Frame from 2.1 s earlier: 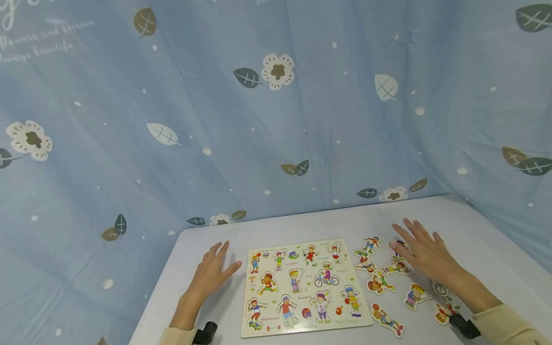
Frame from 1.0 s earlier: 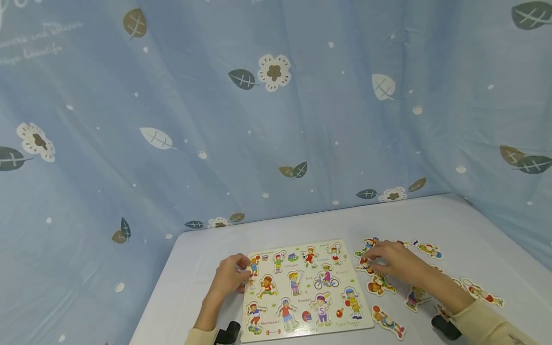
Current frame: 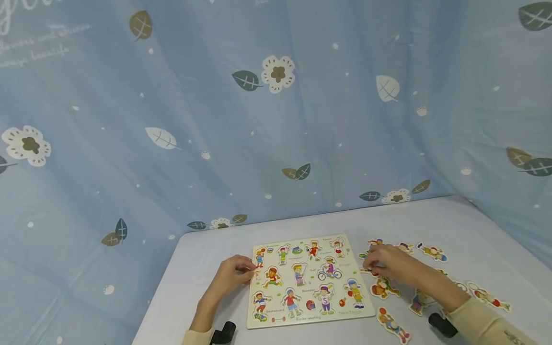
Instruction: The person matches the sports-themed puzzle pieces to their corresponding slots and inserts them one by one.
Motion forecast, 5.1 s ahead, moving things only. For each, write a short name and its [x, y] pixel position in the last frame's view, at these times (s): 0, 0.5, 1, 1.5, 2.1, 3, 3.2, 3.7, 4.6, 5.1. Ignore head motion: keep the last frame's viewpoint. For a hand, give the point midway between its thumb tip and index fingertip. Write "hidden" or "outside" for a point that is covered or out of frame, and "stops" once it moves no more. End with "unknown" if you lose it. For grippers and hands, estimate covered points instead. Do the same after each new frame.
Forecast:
skateboarding child puzzle piece: [369, 265] [368, 267] [353, 276] [322, 286] [273, 300] [264, 303] stops
right hand: [366, 273] [366, 269] [349, 274] [317, 282] [273, 298] [263, 302] [264, 306] [267, 309] [351, 296] [379, 294]

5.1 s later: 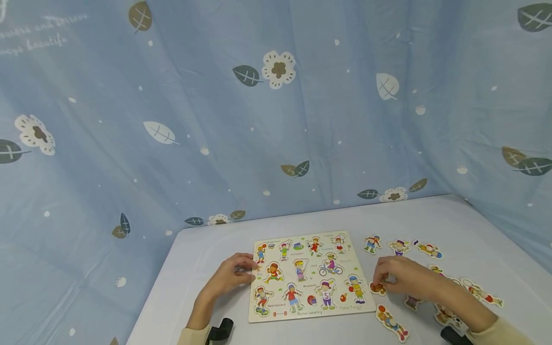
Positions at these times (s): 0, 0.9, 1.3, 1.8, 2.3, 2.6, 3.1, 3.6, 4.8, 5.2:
running child puzzle piece: [380, 285] [381, 286] [381, 285] [376, 279] [348, 275] [327, 275] [295, 270] [276, 272] stops
right hand: [377, 290] [377, 290] [378, 290] [374, 284] [347, 276] [323, 274] [290, 272] [272, 276] [269, 278] [269, 281]

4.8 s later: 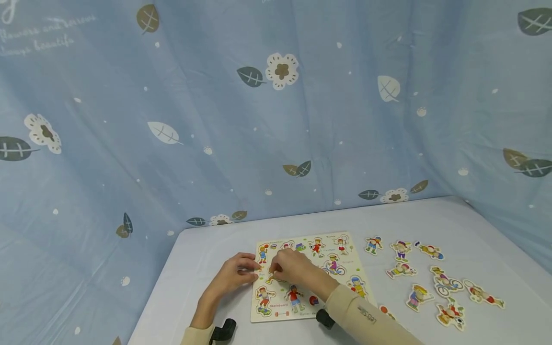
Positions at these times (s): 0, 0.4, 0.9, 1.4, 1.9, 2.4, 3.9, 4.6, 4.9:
basketball player puzzle piece: [387, 314] [387, 314] [387, 314] [387, 314] [387, 314] [387, 314] [395, 325] [383, 300] [363, 287]
right hand: [270, 277] [271, 281] [278, 282] [303, 275] [337, 269] [387, 272] [393, 330] [379, 305] [361, 288]

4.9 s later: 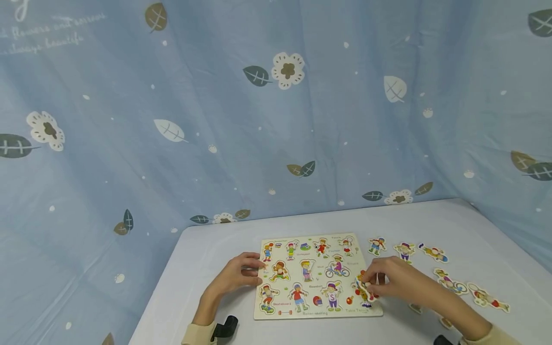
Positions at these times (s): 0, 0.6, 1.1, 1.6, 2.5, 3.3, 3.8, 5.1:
basketball player puzzle piece: [366, 288] [327, 261] [292, 253] [272, 250] [267, 251] stops
right hand: [365, 290] [323, 267] [287, 260] [268, 255] [265, 255] [265, 257] [305, 251] [388, 244]

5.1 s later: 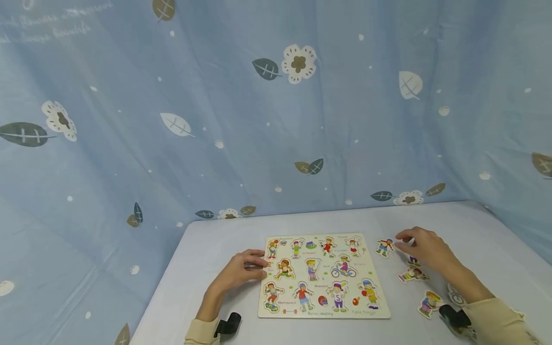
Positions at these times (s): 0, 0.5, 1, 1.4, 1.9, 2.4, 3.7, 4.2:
green-shirted child puzzle piece: [413, 273] [413, 273] [413, 273] [413, 273] [412, 273] [411, 273] [343, 254] [307, 248]
right hand: [398, 246] [423, 252] [443, 264] [428, 280] [411, 278] [411, 278] [340, 254] [302, 250]

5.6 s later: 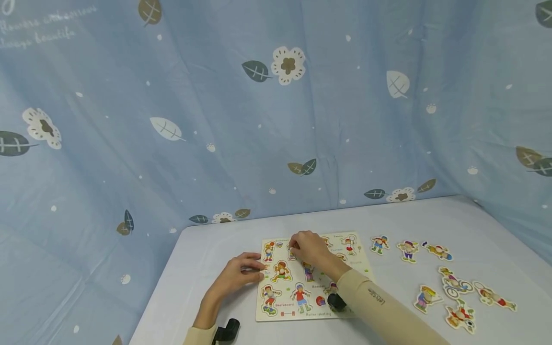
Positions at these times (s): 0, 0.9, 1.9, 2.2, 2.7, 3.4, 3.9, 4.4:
golfing child puzzle piece: [426, 298] [426, 298] [426, 298] [426, 298] [427, 298] [426, 298] [400, 286] [341, 272]
right hand: [289, 251] [308, 261] [411, 293] [415, 297] [422, 302] [423, 301] [398, 290] [338, 275]

